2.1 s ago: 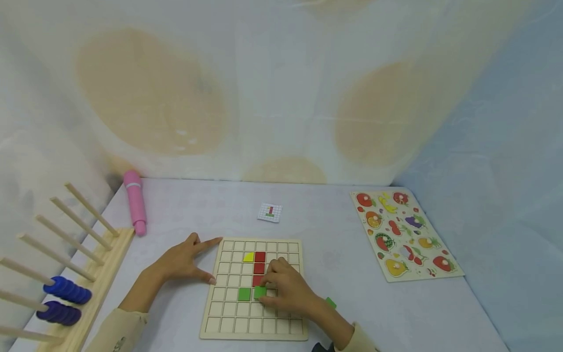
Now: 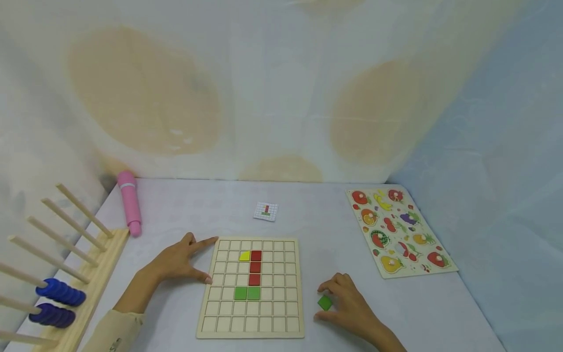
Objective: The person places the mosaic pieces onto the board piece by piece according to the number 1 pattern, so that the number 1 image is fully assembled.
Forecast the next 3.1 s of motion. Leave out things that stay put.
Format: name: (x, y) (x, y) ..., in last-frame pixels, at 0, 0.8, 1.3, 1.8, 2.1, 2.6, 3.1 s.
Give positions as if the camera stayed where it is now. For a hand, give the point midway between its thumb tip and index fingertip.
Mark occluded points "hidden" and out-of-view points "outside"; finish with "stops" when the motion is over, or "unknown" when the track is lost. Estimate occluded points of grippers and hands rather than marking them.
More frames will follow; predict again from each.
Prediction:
green square mosaic tile: (325, 303) (325, 301) (307, 298) (282, 294) (272, 292) (267, 293) (267, 293)
right hand: (316, 306) (323, 304) (306, 300) (282, 296) (272, 293) (267, 293) (265, 293)

